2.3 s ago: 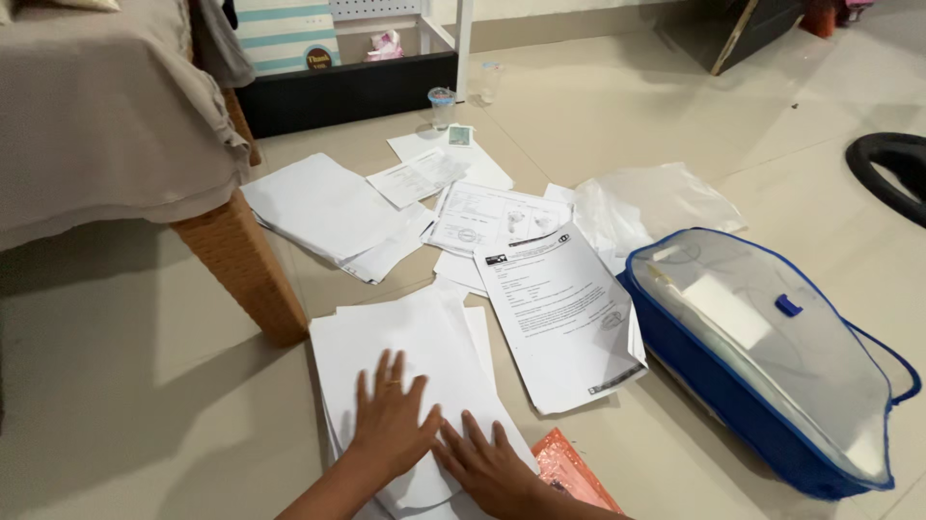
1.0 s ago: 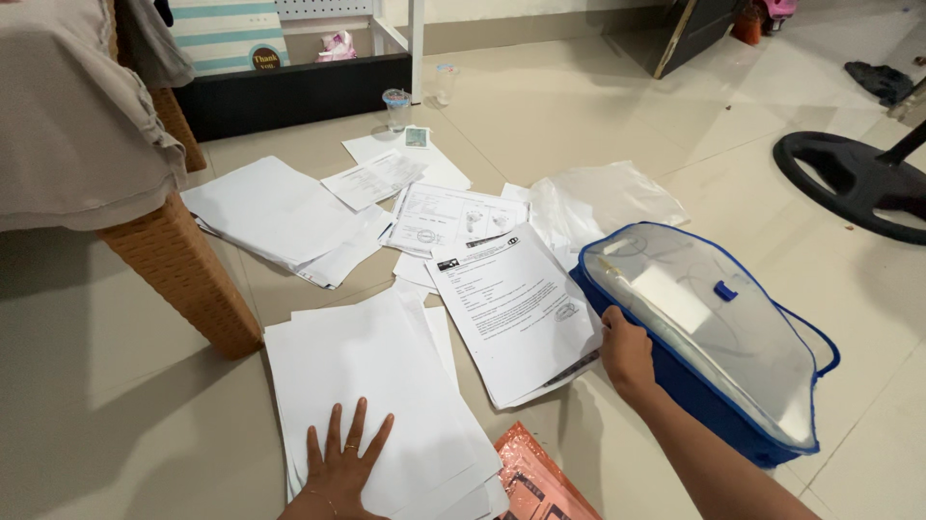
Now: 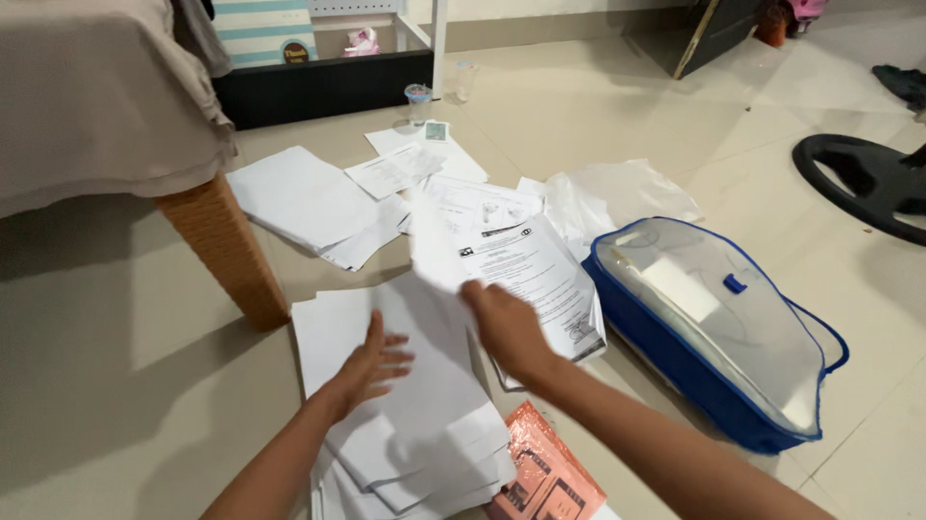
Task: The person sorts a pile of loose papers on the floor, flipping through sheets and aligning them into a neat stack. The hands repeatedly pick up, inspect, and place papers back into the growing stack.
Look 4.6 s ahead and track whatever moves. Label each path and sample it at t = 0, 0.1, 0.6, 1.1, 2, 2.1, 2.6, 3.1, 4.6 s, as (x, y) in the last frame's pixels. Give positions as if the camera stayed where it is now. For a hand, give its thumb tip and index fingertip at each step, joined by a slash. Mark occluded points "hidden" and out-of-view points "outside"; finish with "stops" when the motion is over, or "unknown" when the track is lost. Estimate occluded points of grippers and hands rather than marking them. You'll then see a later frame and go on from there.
printed letter with black letterhead: (438, 253) (409, 285) (399, 372) (403, 381) (403, 381) (403, 381) hidden hidden hidden
printed form with letterhead and stamp: (532, 292) (532, 292) (532, 292) (520, 302) (521, 301) (521, 302) (420, 360) (407, 385) hidden
sheet with two bordered certificates: hidden hidden hidden hidden hidden hidden (528, 298) (523, 300) (418, 331)
left hand: (391, 321)/(405, 340) (373, 306)/(404, 330) (339, 422)/(335, 412) (341, 443)/(362, 379) (389, 481)/(390, 380) (389, 481)/(391, 381) (373, 381)/(367, 373) (352, 429)/(358, 366) (366, 341)/(366, 354)
right hand: (483, 315)/(471, 298) (450, 340)/(434, 321) (450, 371)/(456, 355) (595, 337)/(588, 317) (608, 316)/(610, 312) (592, 303)/(596, 302) (400, 459)/(397, 437) (599, 329)/(597, 314) (407, 422)/(382, 407)

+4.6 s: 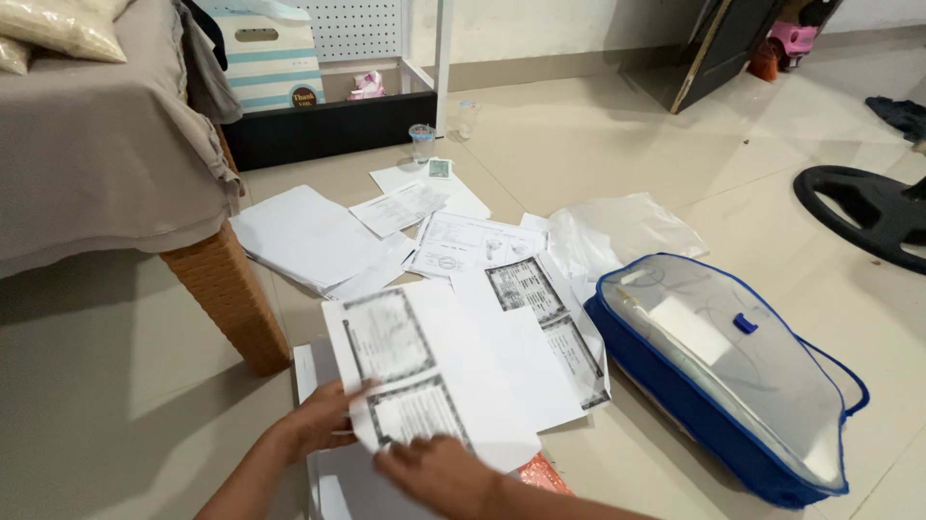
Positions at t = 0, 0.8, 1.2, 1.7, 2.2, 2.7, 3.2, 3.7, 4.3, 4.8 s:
sheet with two bordered certificates: (422, 376) (415, 424) (410, 426) hidden hidden hidden hidden hidden hidden hidden
sheet with two bordered certificates: (543, 321) (529, 339) (463, 292) (407, 413) (410, 422) (388, 419) stops
small printed paper slip: (532, 368) (532, 368) (532, 368) (532, 368) (494, 377) (493, 371) (426, 368) (387, 384) (441, 382) (441, 382)
left hand: (369, 385)/(369, 397) outside/(390, 425) (402, 429)/(384, 424) (348, 451)/(330, 415) (337, 463)/(315, 399) (337, 476)/(365, 404) (364, 373)/(353, 400) (363, 360)/(350, 379) (389, 426)/(357, 398) (438, 407)/(403, 387)
right hand: (411, 474)/(385, 457) (605, 381)/(609, 349) (496, 353)/(491, 349) (408, 511)/(391, 481) (520, 420)/(555, 384) (521, 409)/(541, 391) (429, 398)/(451, 382) (409, 399)/(396, 397) (528, 315)/(539, 321) (519, 295)/(553, 296)

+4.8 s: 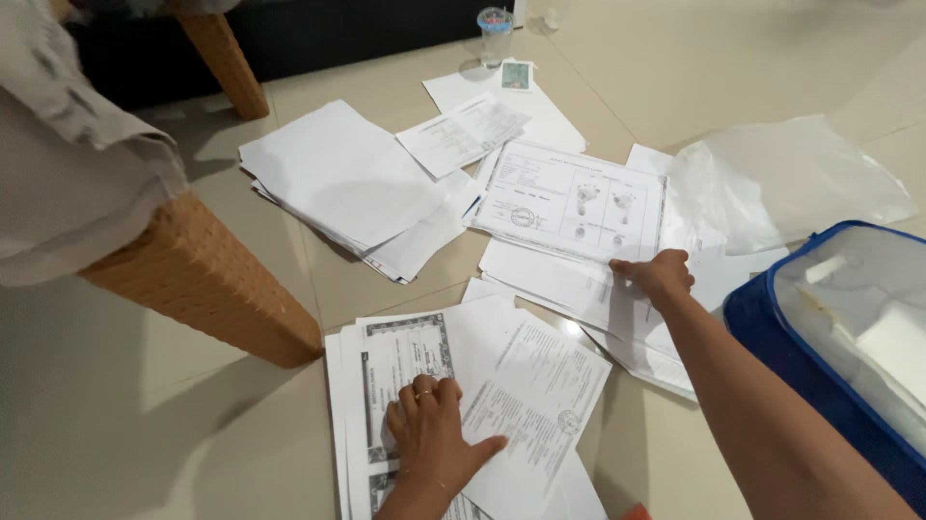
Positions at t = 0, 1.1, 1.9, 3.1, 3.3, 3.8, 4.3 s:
small printed paper slip: (532, 412) (444, 440) (445, 440) hidden hidden hidden hidden
sheet with blue handwriting: hidden (616, 341) (619, 341) (438, 428) (451, 409) (479, 438) (467, 432)
blank white sheet: hidden hidden hidden (623, 346) (623, 346) (618, 332) (604, 316)
left hand: (505, 440)/(457, 402) (407, 469)/(377, 427) (411, 462)/(381, 423) (379, 423)/(379, 416) (385, 415)/(380, 404) (453, 472)/(376, 423) (426, 472)/(366, 420)
right hand: (616, 263)/(663, 267) (745, 429)/(706, 386) (710, 407)/(734, 389) (554, 478)/(559, 475) (643, 415)/(660, 400) (677, 412)/(738, 392) (698, 386)/(749, 376)

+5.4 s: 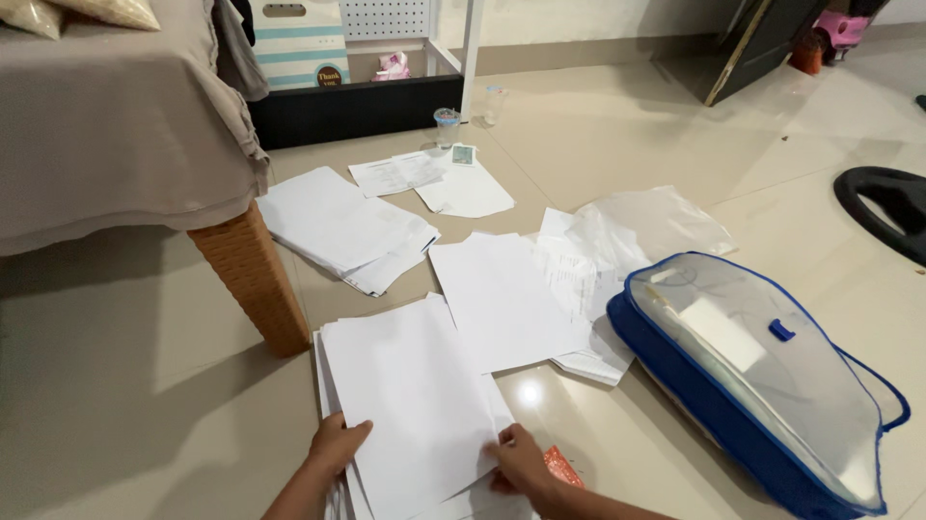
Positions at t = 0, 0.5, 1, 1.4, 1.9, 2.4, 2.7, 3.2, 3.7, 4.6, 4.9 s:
footprint certificate with blank back: (505, 300) (502, 304) (474, 271) (416, 406) (406, 407) (409, 411) (409, 411) (409, 411) hidden hidden hidden
blank white sheet: (411, 404) (412, 406) (428, 412) hidden hidden hidden hidden hidden hidden hidden hidden
orange plastic document packet: (561, 468) (561, 468) (561, 468) (561, 468) (561, 468) (580, 501) (577, 456) (440, 283) (421, 448) stops
dark blue booklet: hidden hidden hidden hidden hidden hidden hidden (575, 505) (575, 505) outside outside
left hand: (368, 421)/(361, 422) (366, 435)/(353, 423) (368, 431)/(354, 423) (361, 400)/(343, 408) (353, 441)/(326, 415) (355, 441)/(329, 419) (358, 441)/(333, 420) (355, 439)/(333, 420) (383, 434)/(331, 411) stops
right hand: (492, 448)/(502, 441) (531, 350)/(528, 364) (520, 313)/(513, 316) (455, 464)/(458, 466) (553, 458)/(536, 440) (549, 494)/(540, 478) (564, 398)/(559, 396) (499, 339)/(479, 327) (521, 440)/(509, 423) outside/(550, 470) outside/(553, 471)

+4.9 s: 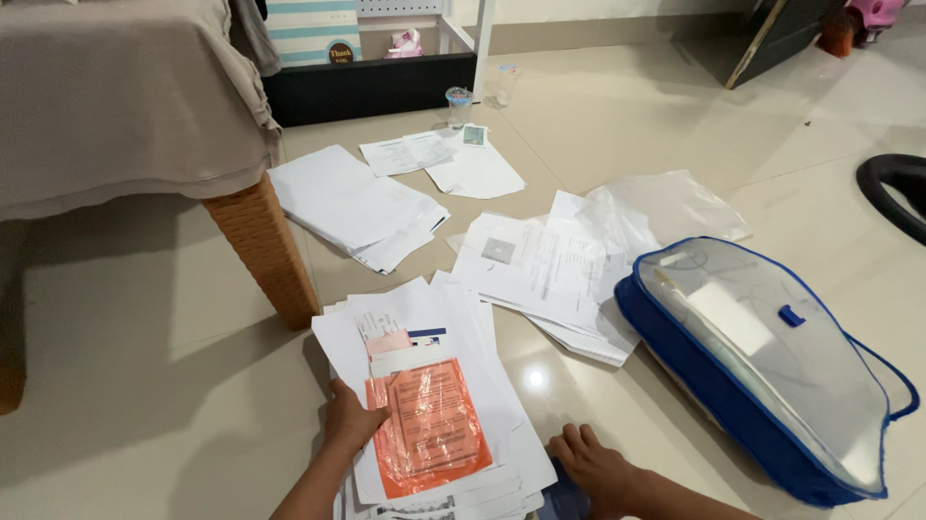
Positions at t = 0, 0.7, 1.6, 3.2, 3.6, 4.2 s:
orange plastic document packet: (427, 422) (433, 420) (422, 459) stops
dark blue booklet: (567, 495) (543, 320) (429, 372) hidden hidden hidden
bundle of white papers: (356, 205) (356, 205) (356, 205) (402, 206) (405, 195) (384, 193)
left hand: (390, 409)/(341, 387) (394, 409)/(342, 383) (376, 317)/(334, 279) (388, 249)/(355, 246) (392, 233)/(363, 228) (372, 232)/(345, 218)
right hand: outside/(556, 446) (569, 286)/(557, 274) (423, 373)/(416, 316) unknown

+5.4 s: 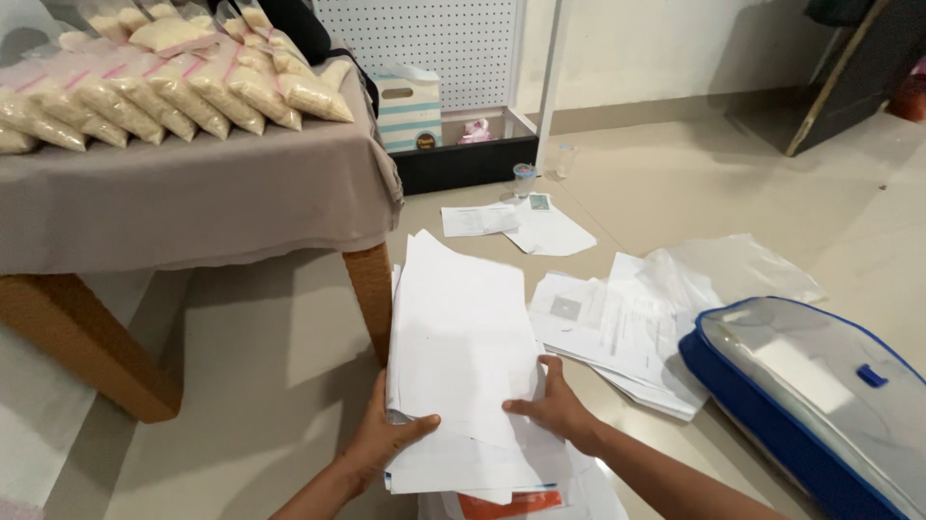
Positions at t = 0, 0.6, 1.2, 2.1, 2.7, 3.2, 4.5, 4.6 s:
bundle of white papers: (463, 361) (461, 355) (458, 347) (455, 354) (456, 355) (449, 308) (448, 258) (449, 261)
blank white sheet: hidden hidden hidden hidden hidden (520, 339) (497, 433) (497, 435)
left hand: (441, 414)/(399, 368) (437, 412)/(396, 358) (436, 399)/(403, 344) (446, 395)/(421, 329) (443, 383)/(425, 325) (427, 331)/(402, 274) (438, 300)/(403, 260) (438, 300)/(402, 261)
right hand: (508, 404)/(545, 365) (525, 363)/(541, 377) (530, 359)/(539, 366) (432, 395)/(443, 332) (456, 387)/(450, 335) (534, 384)/(505, 344) outside/(442, 502) (462, 519)/(428, 510)

